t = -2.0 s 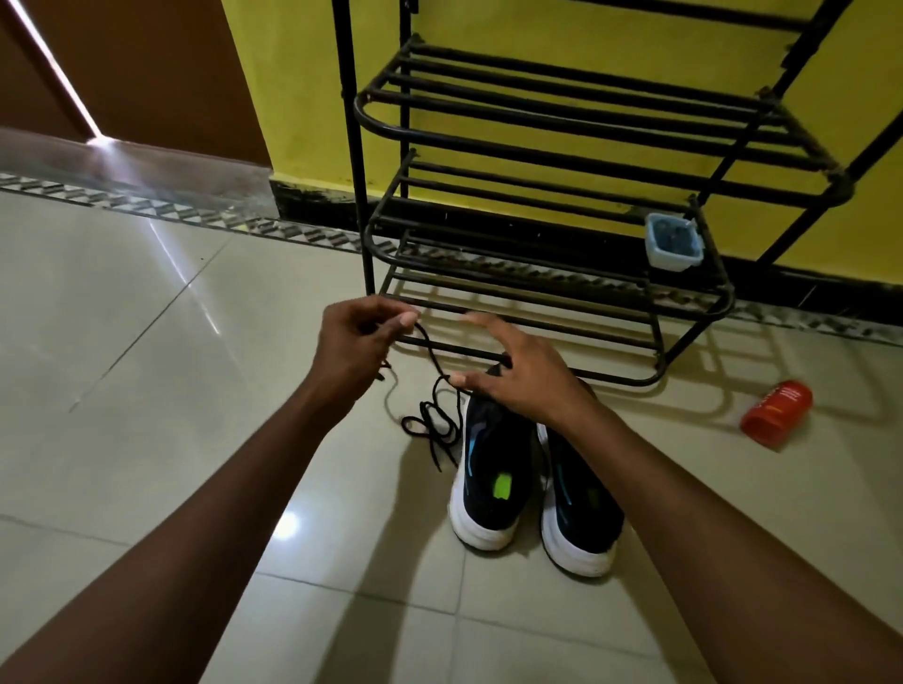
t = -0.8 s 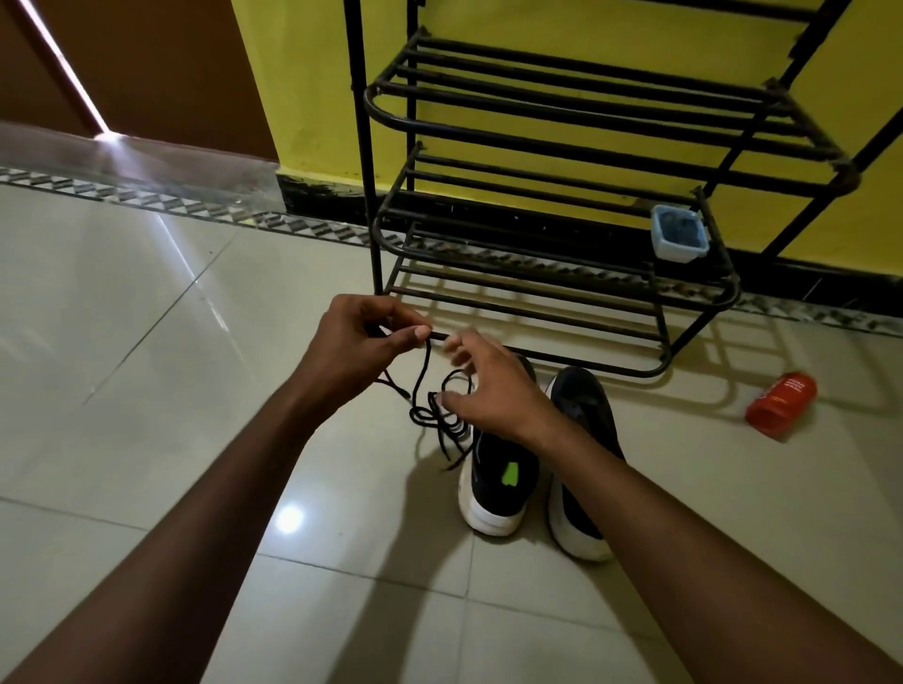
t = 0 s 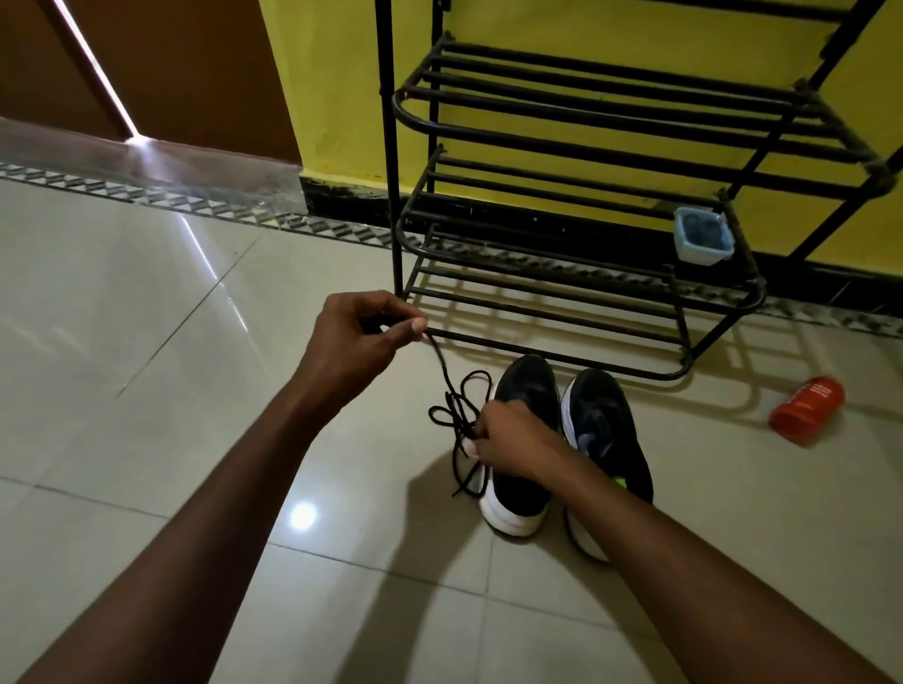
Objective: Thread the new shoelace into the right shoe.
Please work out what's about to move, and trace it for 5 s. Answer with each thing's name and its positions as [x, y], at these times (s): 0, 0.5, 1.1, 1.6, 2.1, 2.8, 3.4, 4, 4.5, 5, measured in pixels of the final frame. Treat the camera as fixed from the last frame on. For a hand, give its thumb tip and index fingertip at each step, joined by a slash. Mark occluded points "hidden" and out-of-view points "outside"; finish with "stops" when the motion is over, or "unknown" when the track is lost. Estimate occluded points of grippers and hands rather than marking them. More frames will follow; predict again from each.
black shoelace: [449, 384] [435, 386] [454, 487] [453, 479] [455, 469] [470, 476] [476, 494] stops
black shoelace: [457, 413] [457, 413] [453, 419] [452, 422] [408, 366] stops
black sneaker with white sole: [519, 472] [519, 472] [519, 472] [519, 472] [519, 472] [540, 442] [552, 442] stops
left hand: [424, 323]/[424, 324] [407, 317]/[406, 309] [397, 397]/[401, 400] [400, 442]/[402, 453] [404, 417]/[403, 421] [526, 389]/[523, 393] [534, 393]/[536, 398] [539, 398]/[540, 399] [535, 395]/[536, 398] [541, 393]/[539, 391]
right hand: [470, 448]/[489, 450] [467, 436]/[485, 453] [465, 403]/[467, 384] [455, 399]/[443, 398] [437, 363]/[430, 348] [550, 416]/[552, 403] [564, 405]/[553, 392] stops

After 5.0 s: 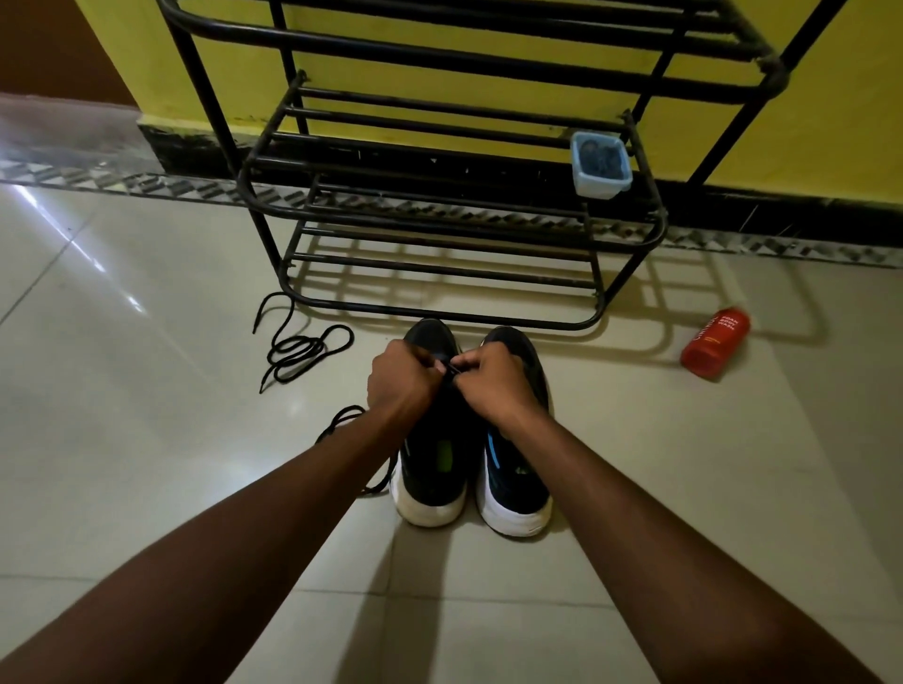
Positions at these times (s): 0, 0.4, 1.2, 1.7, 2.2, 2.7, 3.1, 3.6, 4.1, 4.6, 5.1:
black shoelace: [378, 485] [379, 484] [381, 484] [346, 417] [345, 416] [378, 473] [470, 361] [472, 361] [497, 369] [379, 410] [412, 358]
left hand: [439, 363]/[438, 359] [439, 356]/[439, 361] [437, 358]/[441, 359] [443, 356]/[438, 355] [441, 369]/[437, 362] [439, 366]/[429, 360] [438, 364]/[427, 362] [437, 367]/[427, 363] [427, 374]/[426, 364] [367, 315]/[368, 308] [331, 353]/[334, 350]
right hand: [458, 374]/[452, 360] [463, 378]/[451, 360] [461, 376]/[452, 358] [463, 376]/[451, 362] [454, 353]/[455, 359] [469, 321]/[471, 321] [500, 361]/[501, 348] [502, 349]/[493, 316] [593, 367]/[594, 358] [412, 330]/[416, 300] [492, 313]/[489, 296]

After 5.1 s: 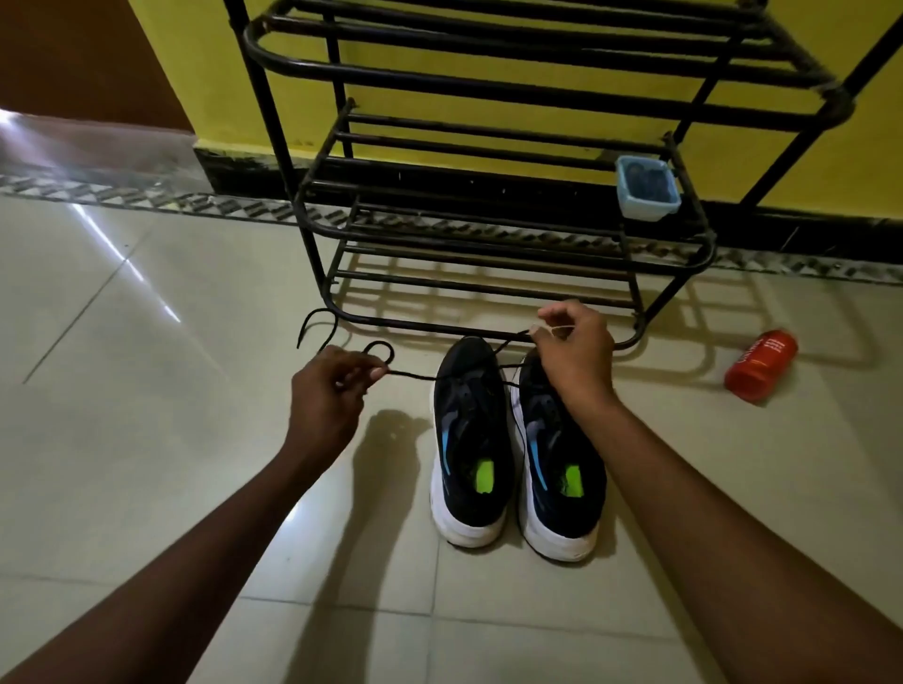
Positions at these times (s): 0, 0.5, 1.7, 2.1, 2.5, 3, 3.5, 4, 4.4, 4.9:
black shoelace: [459, 377] [511, 375] [607, 378] stops
left hand: [380, 370]/[383, 367] [473, 369]/[464, 339] [443, 398]/[449, 402] [439, 400]/[447, 402] [440, 401]/[449, 404] [442, 400]/[451, 400] [440, 403]/[449, 400] [454, 400]/[460, 382] [444, 402]/[460, 385] [439, 406]/[460, 383]
right hand: [538, 333]/[535, 316] [517, 319]/[513, 332] [477, 391]/[476, 401] [484, 390]/[473, 396] [476, 394]/[470, 393] [471, 393]/[470, 388] [480, 388]/[472, 390] [472, 398]/[468, 389] [479, 388]/[469, 388] [478, 385]/[472, 387]

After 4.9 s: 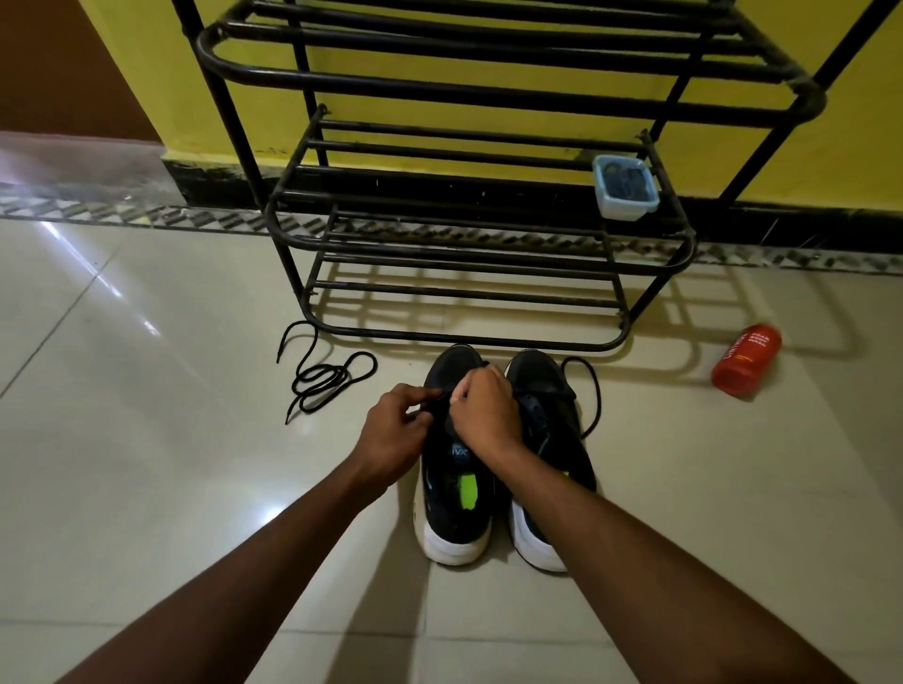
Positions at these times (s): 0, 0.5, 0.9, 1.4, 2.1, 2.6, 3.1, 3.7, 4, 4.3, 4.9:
black shoelace: [595, 379] [595, 379] [595, 380] [594, 379] [438, 388] [405, 368] [432, 363] [471, 382] [441, 359] [445, 365] [451, 329]
left hand: [423, 418]/[445, 393] [427, 402]/[448, 392] [419, 407]/[447, 398] [443, 385]/[438, 399] [394, 373]/[396, 366] [376, 324]/[372, 283] [435, 333]/[425, 327] [451, 198]/[457, 199] [418, 197]/[440, 182] [447, 120]/[445, 163] outside
right hand: [464, 394]/[457, 397] [461, 402]/[452, 399] [459, 402]/[446, 399] [469, 398]/[450, 398] [469, 430]/[460, 404] [474, 437]/[465, 403] [492, 414]/[482, 356] [562, 227]/[538, 235] [559, 222]/[549, 199] [591, 149]/[578, 209] outside/[593, 50]

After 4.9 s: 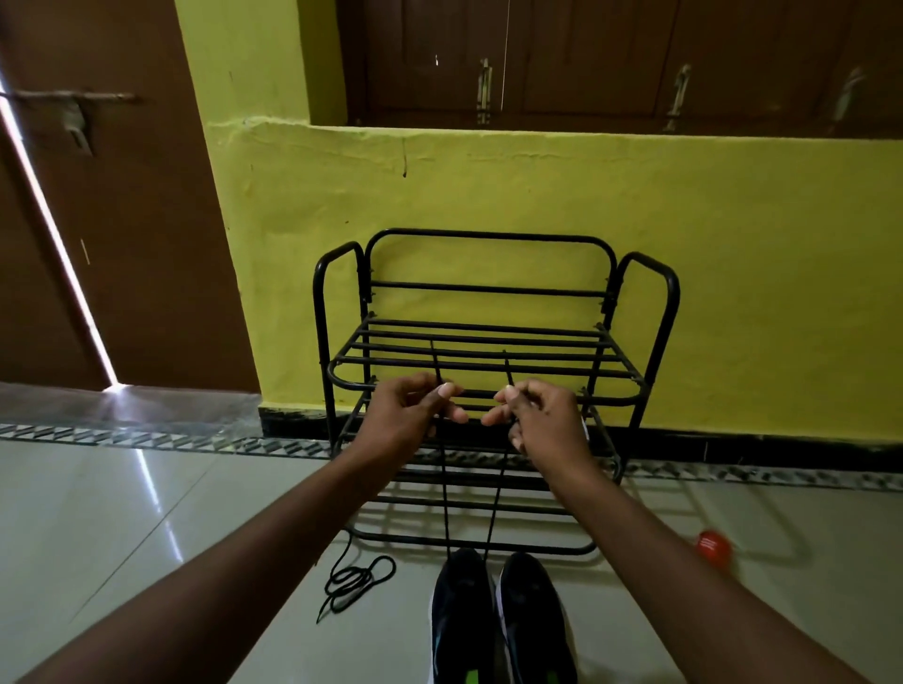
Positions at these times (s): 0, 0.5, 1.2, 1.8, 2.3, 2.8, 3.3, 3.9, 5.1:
black shoelace: [447, 515] [455, 511] [460, 510] [427, 580] [467, 585] [466, 584] [469, 580] [448, 527] [471, 495]
left hand: [444, 384]/[458, 387] [462, 365]/[472, 367] [472, 360]/[473, 361] [434, 466]/[455, 454] [443, 598]/[445, 579] [451, 605]/[459, 571] [450, 578]/[458, 560] [457, 407]/[459, 407] [483, 373]/[481, 376]
right hand: [513, 384]/[499, 400] [502, 369]/[494, 382] [497, 367]/[493, 371] [511, 459]/[505, 458] [490, 594]/[476, 578] [482, 586]/[473, 578] [487, 550]/[483, 545] [496, 410]/[497, 409] [494, 373]/[513, 364]

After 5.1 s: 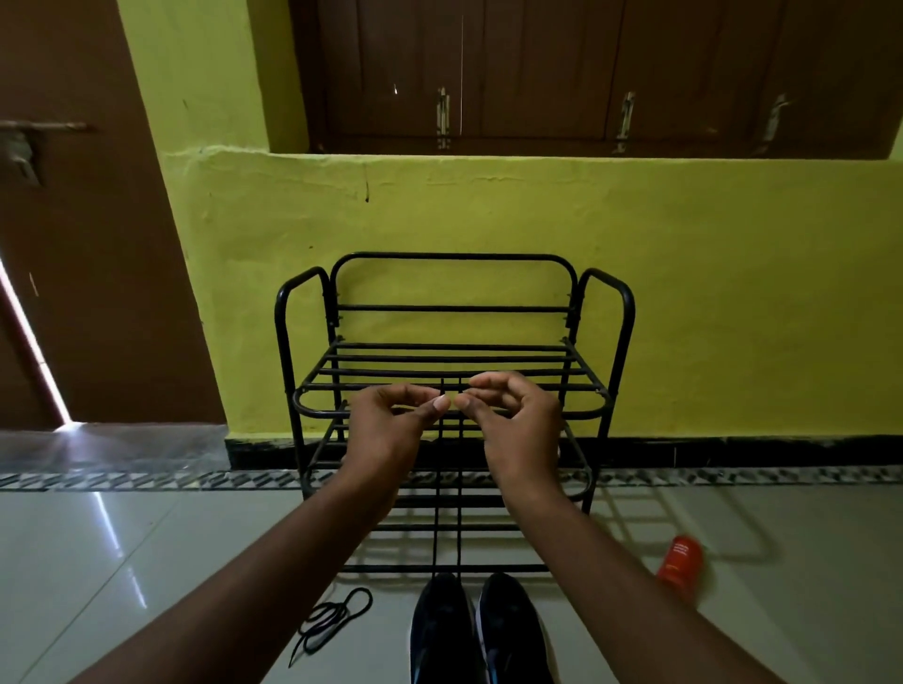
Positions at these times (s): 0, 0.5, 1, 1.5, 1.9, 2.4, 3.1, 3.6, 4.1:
black shoelace: [437, 522] [436, 519] [432, 525] [443, 596] [403, 657] [353, 626] [347, 635] stops
left hand: [445, 397]/[443, 399] [441, 394]/[439, 399] [436, 398]/[435, 402] [421, 480]/[419, 484] [389, 624]/[393, 629] [434, 645]/[427, 634] [428, 634]/[430, 623] [422, 607]/[432, 621] [423, 624]/[431, 621]
right hand: [455, 396]/[473, 386] [447, 400]/[465, 389] [454, 402]/[466, 392] [478, 477]/[477, 473] [476, 576]/[472, 573] [462, 611]/[463, 614] [446, 627]/[434, 624] [444, 627]/[432, 623] [442, 638]/[433, 617]

